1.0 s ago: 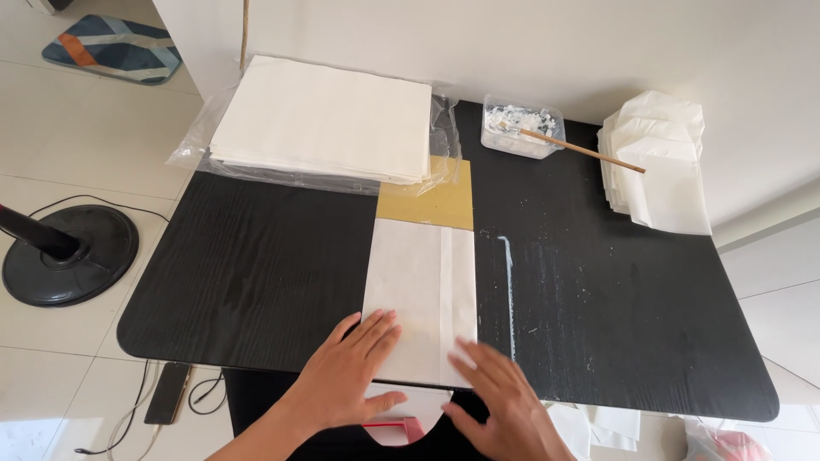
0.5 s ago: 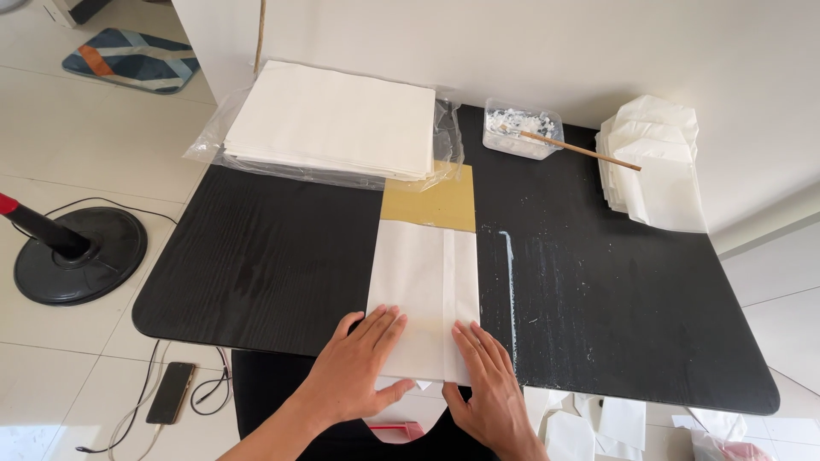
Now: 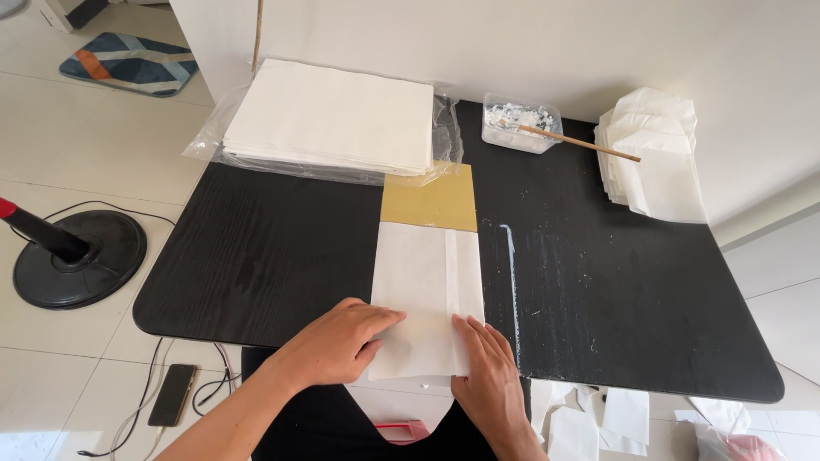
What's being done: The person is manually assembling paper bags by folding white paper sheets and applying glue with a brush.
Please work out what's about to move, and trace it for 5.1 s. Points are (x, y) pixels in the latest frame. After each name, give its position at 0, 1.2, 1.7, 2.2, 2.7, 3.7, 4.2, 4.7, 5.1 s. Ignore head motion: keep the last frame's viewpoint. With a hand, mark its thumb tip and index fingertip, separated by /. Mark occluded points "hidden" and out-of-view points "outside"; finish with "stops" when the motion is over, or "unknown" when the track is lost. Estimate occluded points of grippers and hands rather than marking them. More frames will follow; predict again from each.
left hand: (378, 341)/(404, 316) (400, 316)/(411, 301) (391, 317)/(407, 308) (396, 315)/(409, 296) (403, 314)/(412, 302) (393, 327)/(406, 313) (397, 311)/(400, 274) (404, 316)/(412, 289) (414, 326)/(420, 269)
right hand: (474, 376)/(458, 319) (428, 328)/(421, 305) (420, 321)/(412, 314) (484, 303)/(456, 290) (449, 320)/(445, 305) (462, 351)/(453, 320) (460, 306)/(464, 284) (457, 316)/(445, 293) (449, 303)/(434, 275)

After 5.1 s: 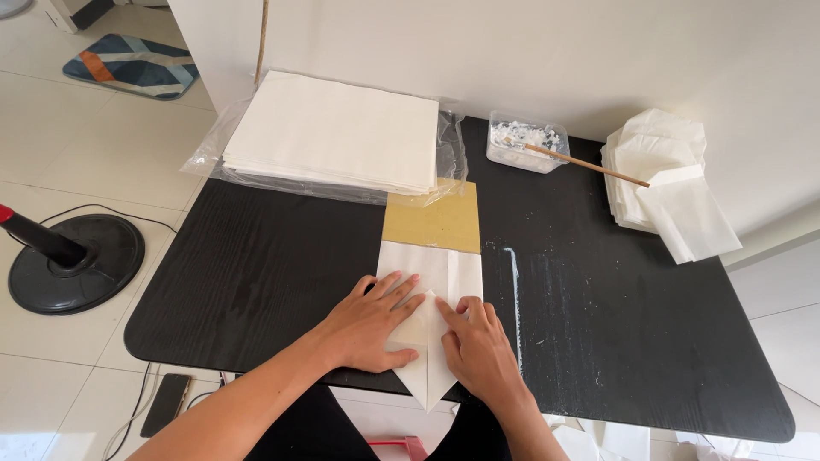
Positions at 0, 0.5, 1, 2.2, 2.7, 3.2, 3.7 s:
right hand: (453, 330)/(438, 299) (447, 328)/(433, 296) (430, 343)/(451, 298) (435, 330)/(430, 296) (432, 326)/(431, 295) (433, 325)/(430, 294) (455, 328)/(446, 297)

